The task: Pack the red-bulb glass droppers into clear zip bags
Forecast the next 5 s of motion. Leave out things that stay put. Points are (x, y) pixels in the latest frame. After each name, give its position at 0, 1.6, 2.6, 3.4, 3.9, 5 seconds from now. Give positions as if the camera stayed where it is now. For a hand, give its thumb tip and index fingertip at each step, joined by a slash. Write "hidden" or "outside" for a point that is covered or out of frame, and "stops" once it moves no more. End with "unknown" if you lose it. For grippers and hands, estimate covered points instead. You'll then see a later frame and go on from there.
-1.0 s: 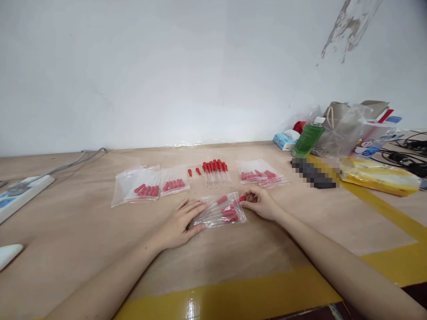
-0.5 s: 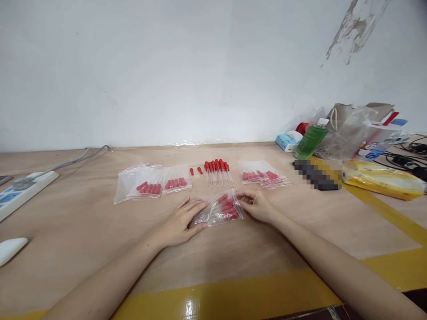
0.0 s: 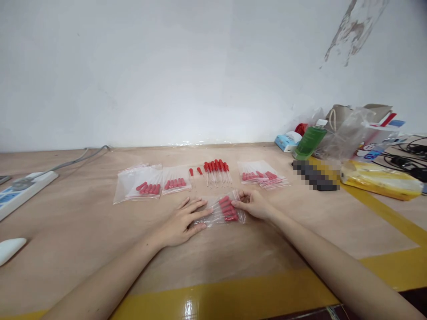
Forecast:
clear zip bag: (221, 209) (251, 172) (247, 171) stops
clear zip bag: hidden (122, 180) (213, 206) (212, 209) (213, 208) (214, 215)
red-bulb glass dropper: hidden hidden hidden (244, 184) (244, 190) (220, 221)
left hand: (205, 225)/(213, 211) (116, 187)/(113, 191) (202, 239)/(214, 219) (200, 221)/(209, 210) (201, 222)/(208, 209) (207, 232)/(213, 220)
right hand: (232, 201)/(237, 202) (247, 179)/(252, 173) unknown

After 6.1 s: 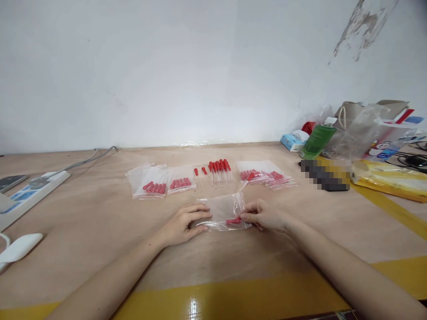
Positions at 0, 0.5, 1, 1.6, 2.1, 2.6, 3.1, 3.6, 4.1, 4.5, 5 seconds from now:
red-bulb glass dropper: (246, 183) (247, 182) (263, 185) (258, 197) (233, 208) (223, 210) (223, 210) (223, 210) (223, 210) (223, 210) hidden
red-bulb glass dropper: hidden hidden hidden hidden hidden hidden (230, 169) (238, 169) (252, 188) (250, 191) (229, 204)
left hand: (208, 228)/(215, 216) (207, 227)/(216, 220) (205, 222)/(214, 216) (206, 222)/(215, 216) (207, 223)/(213, 201) (206, 219)/(217, 211) (206, 221)/(216, 211) (206, 220)/(216, 212) (206, 220)/(217, 211) (207, 220)/(215, 208) (208, 221)/(214, 202)
right hand: (238, 218)/(240, 223) (252, 180)/(247, 174) (268, 185)/(267, 187) (264, 196)/(263, 198) (243, 210)/(242, 206) (242, 196)/(242, 192) (227, 171)/(229, 163) (237, 168)/(242, 155) (250, 185)/(259, 178) (251, 189)/(256, 183) (241, 203)/(236, 200)

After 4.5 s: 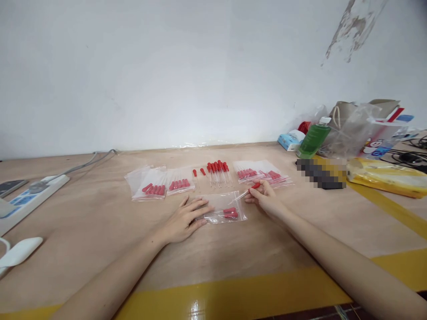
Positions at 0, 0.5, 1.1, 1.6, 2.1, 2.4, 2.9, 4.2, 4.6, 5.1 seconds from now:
red-bulb glass dropper: (248, 191) (227, 205) (220, 207) (220, 207) hidden hidden hidden hidden hidden hidden
red-bulb glass dropper: hidden hidden hidden hidden (256, 184) (245, 191) (235, 200) hidden hidden hidden
red-bulb glass dropper: hidden hidden hidden hidden hidden hidden hidden (228, 174) (244, 173) (249, 186)
right hand: (248, 189)/(254, 183) (239, 203)/(234, 200) (234, 174)/(232, 172) unknown

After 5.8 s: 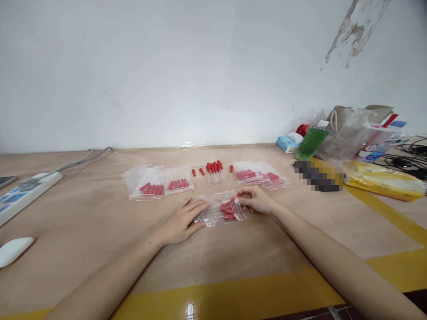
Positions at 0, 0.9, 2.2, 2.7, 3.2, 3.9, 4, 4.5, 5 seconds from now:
clear zip bag: (220, 208) (220, 210) (240, 170) stops
clear zip bag: hidden hidden (132, 177) (126, 182) (146, 226) (208, 209) stops
red-bulb glass dropper: hidden hidden hidden hidden hidden (226, 176) (227, 177) (249, 188) (243, 192)
right hand: (235, 201)/(235, 199) (231, 197)/(234, 198) (249, 172)/(251, 168) (251, 170)/(254, 169) (225, 179)/(225, 180) (227, 181)/(229, 174) (226, 180)/(226, 175) (244, 193)/(259, 175) (240, 188)/(248, 183)

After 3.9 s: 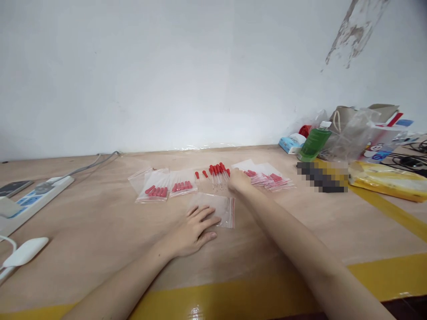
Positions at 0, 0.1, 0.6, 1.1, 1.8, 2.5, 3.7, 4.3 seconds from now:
red-bulb glass dropper: (230, 178) (230, 179) (252, 189) (246, 193) (228, 209) (218, 214) stops
red-bulb glass dropper: hidden hidden hidden hidden hidden hidden (234, 167) (239, 192)
left hand: (215, 234)/(222, 219) (216, 233)/(222, 220) (218, 234)/(225, 219) (218, 236)/(225, 220) (216, 230)/(219, 206) (212, 228)/(221, 220) (210, 227)/(218, 217) (208, 224)/(215, 208)
right hand: (230, 183)/(232, 176) (229, 182)/(229, 176) (247, 194)/(262, 176) (243, 190)/(252, 185) (233, 212)/(235, 209) (233, 214)/(235, 219) (228, 171)/(232, 161) (244, 188)/(250, 188)

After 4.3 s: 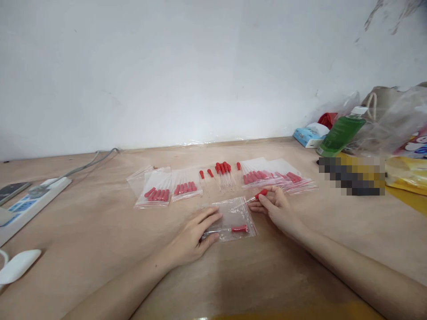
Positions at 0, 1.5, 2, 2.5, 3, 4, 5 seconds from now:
red-bulb glass dropper: (253, 198) (229, 222) (229, 222) (229, 222) hidden hidden hidden
red-bulb glass dropper: (240, 172) (240, 162) (261, 193) (248, 205) (230, 218) hidden hidden
red-bulb glass dropper: hidden hidden hidden hidden hidden (247, 164) (241, 210)
right hand: (258, 194)/(265, 191) (238, 162)/(238, 154) (260, 192)/(269, 181) (257, 202)/(258, 196) (251, 204)/(246, 205) (249, 172)/(245, 156) (247, 209)/(250, 207)

